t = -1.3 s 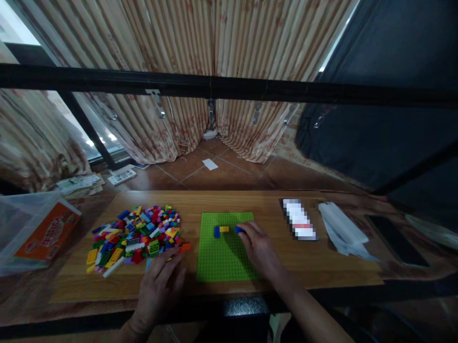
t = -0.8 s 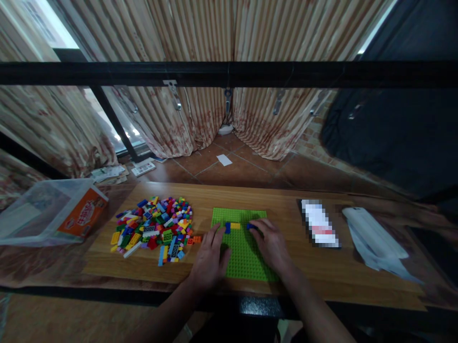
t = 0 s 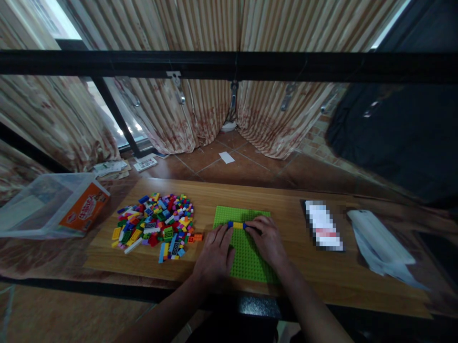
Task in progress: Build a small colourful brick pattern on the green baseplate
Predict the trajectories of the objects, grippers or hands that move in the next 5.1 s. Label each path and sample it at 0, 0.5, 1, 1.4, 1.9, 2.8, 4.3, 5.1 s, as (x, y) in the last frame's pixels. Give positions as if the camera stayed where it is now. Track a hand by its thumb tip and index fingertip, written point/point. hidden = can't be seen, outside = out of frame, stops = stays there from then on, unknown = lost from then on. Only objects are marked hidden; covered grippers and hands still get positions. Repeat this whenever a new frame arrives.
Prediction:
left hand: (232, 250)/(234, 229) (232, 250)/(235, 230) (228, 241)/(230, 223) (228, 221)/(234, 225) (228, 221)/(232, 224) (230, 230)/(234, 229) (189, 273)/(195, 258) (244, 248)/(236, 224)

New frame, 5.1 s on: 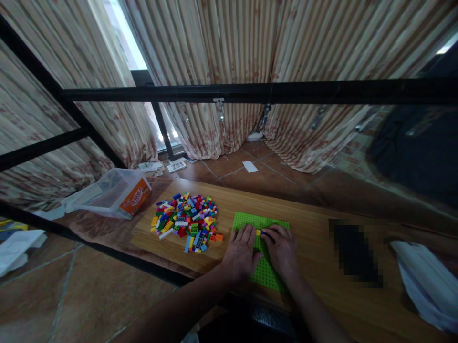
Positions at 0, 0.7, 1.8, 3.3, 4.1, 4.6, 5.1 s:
left hand: (263, 255)/(257, 231) (186, 245)/(188, 232) (199, 245)/(203, 234) (254, 246)/(261, 244) (254, 248)/(259, 246) (253, 249)/(260, 248) (254, 251)/(261, 249)
right hand: (264, 234)/(263, 232) (274, 240)/(272, 235) (274, 236)/(268, 234) (274, 236)/(268, 233) (274, 237)/(267, 233) (270, 234)/(265, 234) (261, 237)/(257, 242)

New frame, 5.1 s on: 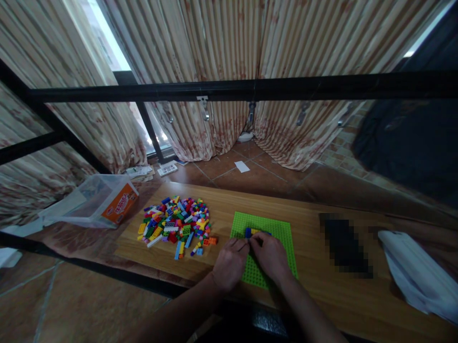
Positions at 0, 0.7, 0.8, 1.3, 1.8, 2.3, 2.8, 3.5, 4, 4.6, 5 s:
dark green brick: hidden hidden hidden hidden hidden hidden hidden hidden hidden (150, 226) (238, 272)
left hand: (247, 252)/(254, 249) (247, 251)/(252, 250) (245, 251)/(251, 250) (257, 262)/(254, 236) (261, 271)/(254, 237) (209, 268)/(214, 245) (181, 259)/(184, 243) (142, 242)/(143, 233) (150, 239)/(152, 228) (151, 232)/(156, 222) (241, 265)/(241, 268)
right hand: (253, 237)/(250, 242) (252, 238)/(248, 244) (254, 238)/(250, 243) (279, 235)/(274, 234) (268, 236)/(265, 231) (270, 238)/(266, 233) (272, 238)/(268, 232) (272, 239)/(269, 234) (271, 239)/(268, 234) (271, 239)/(266, 233) (265, 243)/(258, 239)

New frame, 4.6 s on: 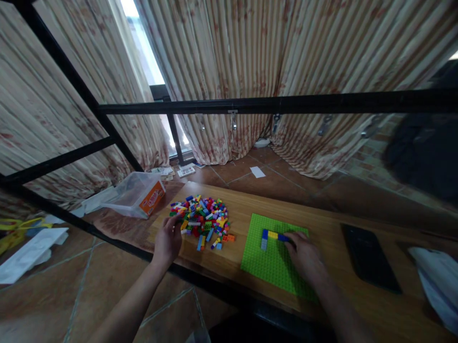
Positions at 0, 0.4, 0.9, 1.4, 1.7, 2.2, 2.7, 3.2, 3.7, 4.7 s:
dark green brick: (179, 218) (257, 266) (272, 270) (280, 259) (272, 255) (265, 251) (266, 252) stops
left hand: (180, 223)/(183, 215) (261, 259)/(260, 263) (273, 259)/(270, 269) (254, 255)/(259, 245) (257, 258)/(260, 241) (257, 259)/(258, 239) (260, 267)/(266, 249) (262, 264)/(269, 251) (256, 258)/(264, 243) unknown
right hand: (289, 242)/(283, 237) (283, 243)/(276, 239) (275, 275)/(267, 270) (286, 263)/(280, 258) (276, 258)/(272, 255) (270, 255)/(267, 253) (270, 254)/(266, 255) (269, 254)/(266, 255) (286, 251)/(280, 248) (298, 245)/(291, 243)

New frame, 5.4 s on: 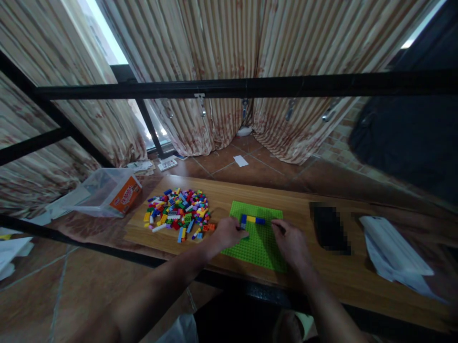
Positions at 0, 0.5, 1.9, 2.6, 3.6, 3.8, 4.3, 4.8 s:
yellow brick: (147, 217) (147, 217) (147, 217) hidden (192, 232) (234, 265) (262, 244) (256, 239)
left hand: (245, 235)/(241, 237) (238, 243)/(244, 239) (154, 232)/(156, 228) unknown
right hand: (275, 225)/(270, 223) (272, 230)/(269, 227) (278, 231)/(272, 222) (276, 236)/(266, 223) (258, 240)/(252, 231) (244, 268)/(234, 255) (265, 249)/(261, 244) (259, 241)/(257, 237)

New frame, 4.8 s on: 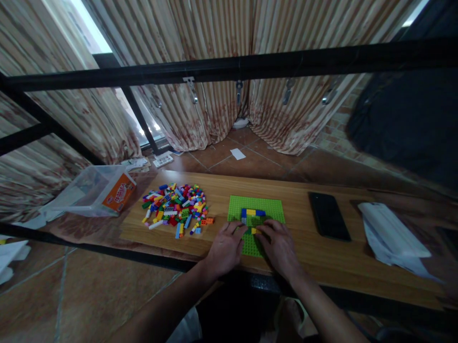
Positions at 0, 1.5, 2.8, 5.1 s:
left hand: (242, 241)/(250, 229) (252, 249)/(257, 230) (209, 240)/(209, 222) (164, 188)/(168, 186)
right hand: (258, 232)/(256, 229) (274, 224)/(270, 219) (263, 233)/(260, 231) unknown

